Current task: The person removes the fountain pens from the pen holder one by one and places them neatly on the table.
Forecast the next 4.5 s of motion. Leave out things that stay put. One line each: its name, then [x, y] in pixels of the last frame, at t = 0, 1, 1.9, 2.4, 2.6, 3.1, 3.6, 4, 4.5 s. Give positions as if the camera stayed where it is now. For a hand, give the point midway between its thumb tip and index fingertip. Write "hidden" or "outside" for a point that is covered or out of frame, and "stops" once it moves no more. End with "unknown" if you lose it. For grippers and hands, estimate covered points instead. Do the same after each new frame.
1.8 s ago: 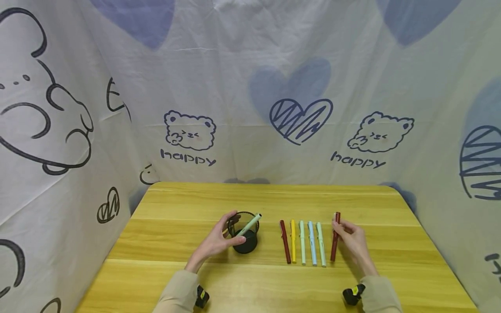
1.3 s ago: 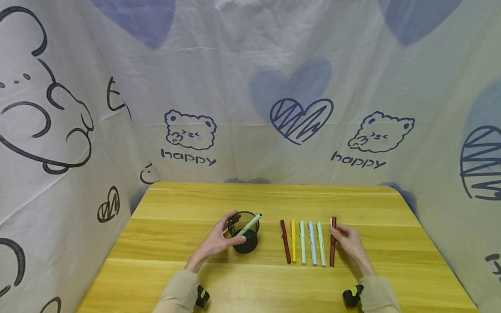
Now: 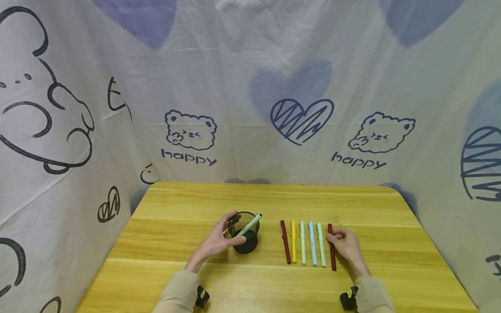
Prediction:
right hand: [323, 231] [323, 229] [323, 228] [313, 218] [295, 216] [265, 212] [253, 215] stops

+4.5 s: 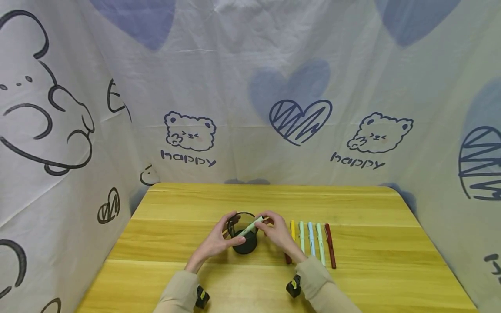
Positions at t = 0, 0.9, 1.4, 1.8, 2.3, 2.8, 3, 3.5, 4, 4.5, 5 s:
pale green fountain pen: [250, 227] [260, 220] [267, 218] [278, 219] [293, 225] [304, 227] [308, 226] [318, 228] [327, 233] [335, 237] [340, 238]
right hand: [253, 218] [269, 212] [279, 212] [286, 216] [299, 216] [307, 220] [310, 220] [318, 219] [323, 219] [327, 220] [333, 223]

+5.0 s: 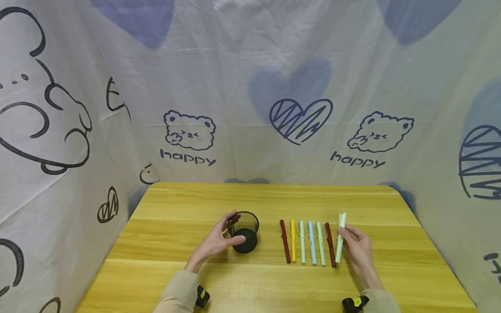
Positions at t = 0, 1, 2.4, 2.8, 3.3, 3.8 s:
right hand: [333, 222] [336, 227] [331, 232] stops

